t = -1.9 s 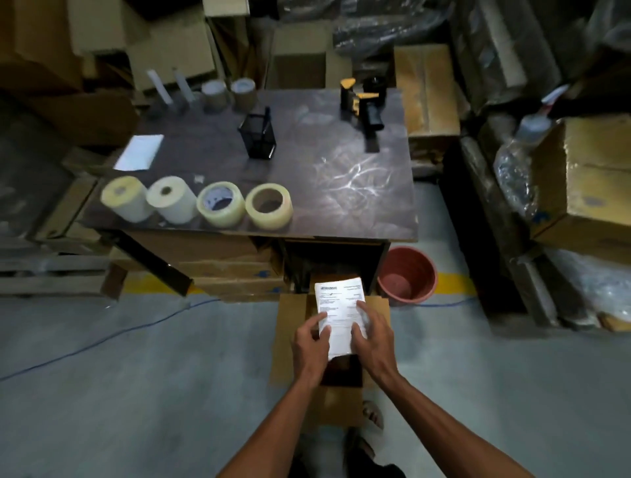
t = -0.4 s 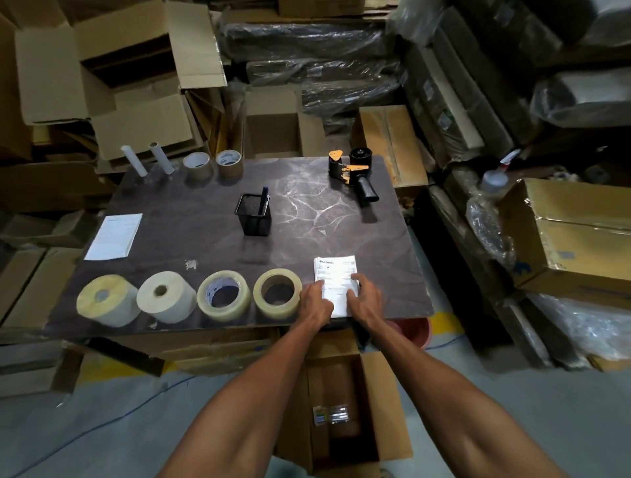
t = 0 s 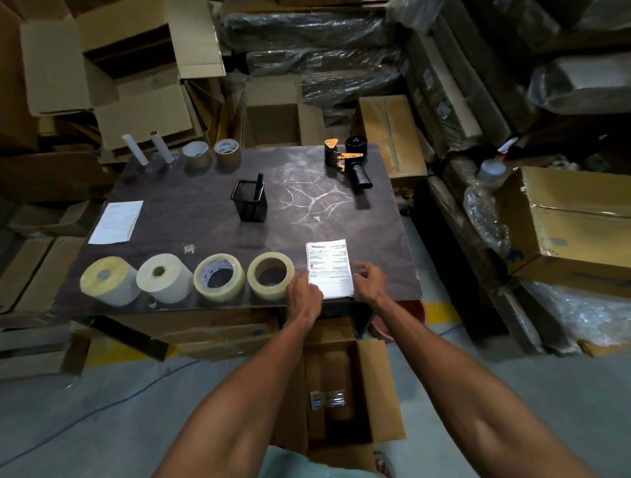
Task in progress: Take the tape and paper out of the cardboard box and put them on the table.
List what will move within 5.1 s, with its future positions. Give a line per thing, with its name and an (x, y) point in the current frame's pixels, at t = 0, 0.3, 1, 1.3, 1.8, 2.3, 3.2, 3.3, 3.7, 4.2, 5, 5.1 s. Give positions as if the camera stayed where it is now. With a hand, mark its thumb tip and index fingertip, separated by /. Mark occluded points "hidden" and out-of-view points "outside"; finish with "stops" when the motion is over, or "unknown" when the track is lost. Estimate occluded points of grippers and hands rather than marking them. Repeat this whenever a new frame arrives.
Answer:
colorful striped packet: (328, 399) (328, 399) (328, 399) (328, 399) (328, 399) (323, 399) (331, 385) (329, 383) (332, 390) (363, 390) (386, 275) (381, 271)
left hand: (309, 288)/(315, 281) (317, 318)/(323, 309) (350, 430)/(351, 422) (337, 434)/(337, 431) (328, 410)/(327, 410) (328, 397)/(319, 398) (328, 393)/(325, 382) (328, 394)/(325, 383) (328, 409)/(327, 390) (347, 406)/(343, 393) (348, 314)/(351, 305) (343, 308)/(348, 300)
right hand: (355, 278)/(355, 270) (369, 315)/(364, 311) (381, 426)/(376, 418) (356, 429)/(356, 423) (338, 405)/(338, 393) (334, 404)/(331, 390) (334, 387)/(334, 379) (335, 386)/(334, 376) (339, 399)/(336, 385) (381, 410)/(373, 383) (399, 289)/(396, 268) (395, 284)/(393, 265)

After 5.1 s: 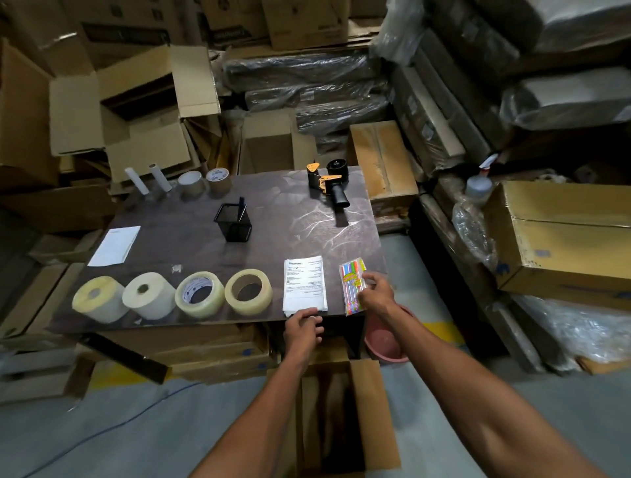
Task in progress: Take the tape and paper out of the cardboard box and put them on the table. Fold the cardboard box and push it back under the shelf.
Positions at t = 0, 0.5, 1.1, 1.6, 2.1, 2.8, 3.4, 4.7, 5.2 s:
left hand: (312, 323)/(317, 315) (307, 319)/(312, 311) (323, 366)/(328, 357) (327, 473)/(332, 463) outside outside outside/(281, 470) (322, 428)/(315, 416) (319, 438)/(315, 425)
right hand: (364, 298)/(364, 280) (362, 300)/(365, 282) (380, 348)/(374, 333) (376, 466)/(373, 448) outside outside outside/(367, 461) (344, 389)/(344, 373) (328, 385)/(338, 360)

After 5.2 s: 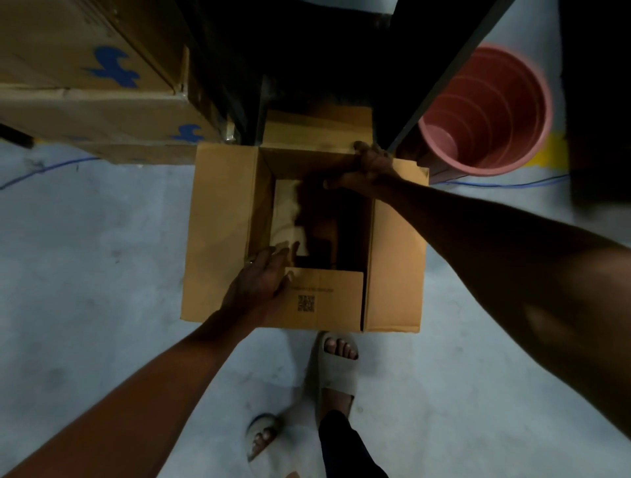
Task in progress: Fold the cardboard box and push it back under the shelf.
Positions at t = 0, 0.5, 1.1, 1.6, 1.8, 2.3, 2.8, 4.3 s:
brown cardboard box: (311, 235) (307, 235) (310, 239) (310, 241) (309, 241) (337, 246) (338, 246) (316, 210)
left hand: (289, 275)/(285, 251) (286, 270)/(283, 241) (237, 258)/(211, 219) (229, 268)/(193, 237) (222, 273)/(189, 239) (314, 309)/(297, 259) (301, 327)/(300, 273) (289, 263)/(281, 209)
right hand: (324, 188)/(352, 148) (335, 169)/(373, 125) (348, 247)/(358, 187) (356, 247)/(371, 196) (369, 263)/(391, 220) (384, 293)/(420, 261) (380, 297)/(420, 266) (335, 263)/(361, 203)

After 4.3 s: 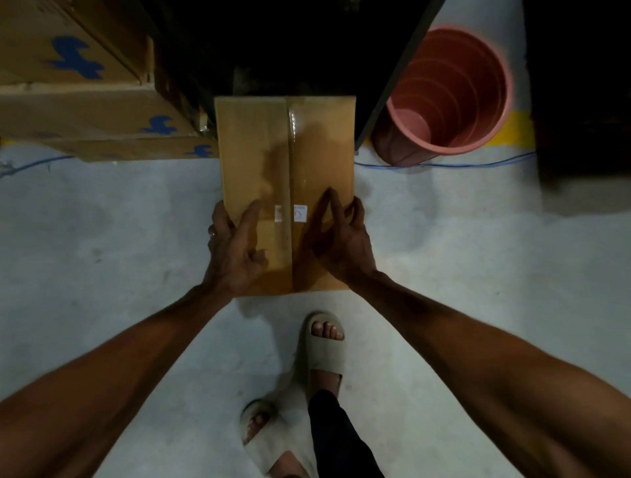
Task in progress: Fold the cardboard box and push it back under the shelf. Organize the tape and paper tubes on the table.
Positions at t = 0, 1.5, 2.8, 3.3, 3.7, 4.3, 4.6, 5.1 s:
brown cardboard box: (289, 195) (290, 93) (286, 59) (279, 78) (279, 78) (279, 78) (279, 78) hidden
left hand: (267, 249)/(255, 196) (248, 150)/(265, 103) (268, 148)/(264, 83) (246, 164)/(245, 130) unknown
right hand: (312, 247)/(333, 187) (335, 147)/(321, 114) (324, 153)/(310, 81) (275, 159)/(285, 119) unknown

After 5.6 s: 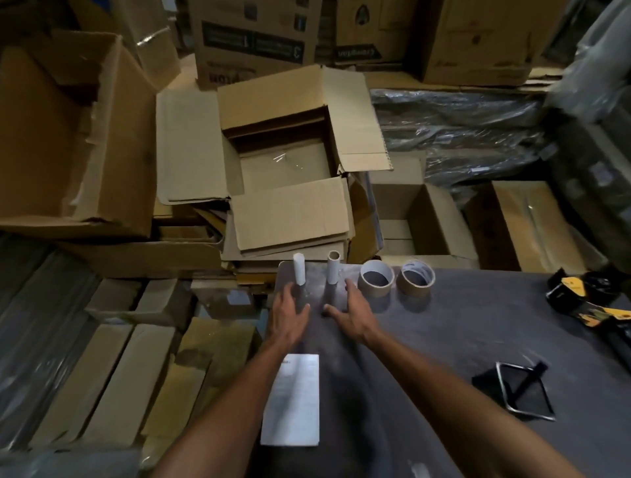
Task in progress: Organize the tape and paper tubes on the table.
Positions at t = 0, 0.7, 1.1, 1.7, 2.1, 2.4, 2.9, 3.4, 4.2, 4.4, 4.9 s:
narrow white paper tube: (299, 269) (310, 280) (345, 333) (373, 410) (383, 426) stops
white paper tube with brown interior: (333, 268) (337, 273) (364, 331) (398, 412) (404, 436) (399, 429) stops
thin tan tape roll: (377, 279) (377, 279) (377, 279) (377, 279) (377, 279) (377, 279) (377, 279) (383, 274) (383, 312) (386, 339) (385, 386)
thin brown tape roll: (416, 279) (416, 279) (416, 279) (416, 279) (416, 279) (416, 279) (416, 279) (415, 274) (408, 302) (410, 329) (421, 390)
left hand: (309, 304)/(290, 282) (313, 295)/(308, 284) (348, 349)/(339, 350) (375, 418)/(356, 425) (389, 441)/(369, 436) (372, 451)/(374, 422) (374, 347)/(364, 314) (398, 290)/(387, 247) (392, 333)/(385, 291) (402, 361)/(387, 316) (387, 391)/(387, 355)
right hand: (325, 306)/(343, 278) (330, 287)/(335, 280) (354, 348)/(362, 339) (391, 419)/(402, 428) (395, 445)/(407, 452) (398, 451)/(395, 432) (422, 369)/(423, 347) (408, 281)/(433, 257) (401, 319)/(410, 285) (403, 348)/(413, 309) (416, 421)/(423, 367)

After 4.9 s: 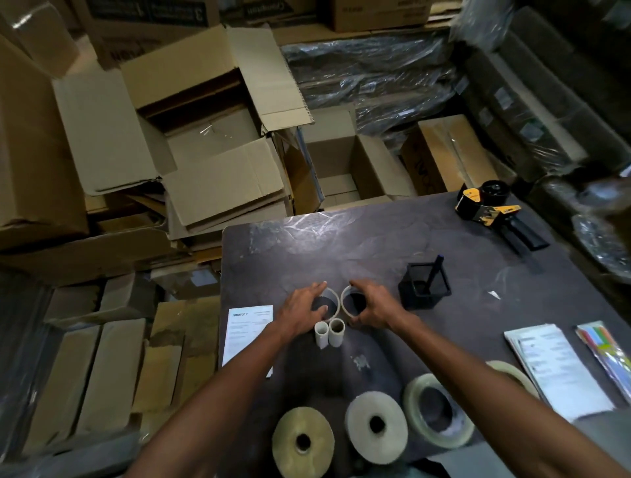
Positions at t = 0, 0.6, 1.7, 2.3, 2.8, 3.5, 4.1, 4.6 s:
yellow label roll: (303, 443) (303, 443) (302, 429) (300, 424) (268, 387) (243, 268) (244, 232) (245, 224)
white label roll: (376, 426) (376, 426) (368, 410) (365, 411) (344, 396) (303, 266) (298, 232) (284, 217)
left hand: (325, 307)/(324, 281) (293, 320)/(290, 305) outside/(289, 428) (338, 470)/(301, 418) (299, 420)/(263, 371) (265, 286)/(237, 247) (262, 239)/(240, 215) (264, 233)/(241, 210)
right hand: (351, 323)/(354, 283) (360, 339)/(382, 288) (357, 472)/(381, 408) (354, 469)/(365, 407) (336, 450)/(339, 387) (283, 294)/(296, 244) (283, 249)/(294, 214) (271, 232)/(284, 199)

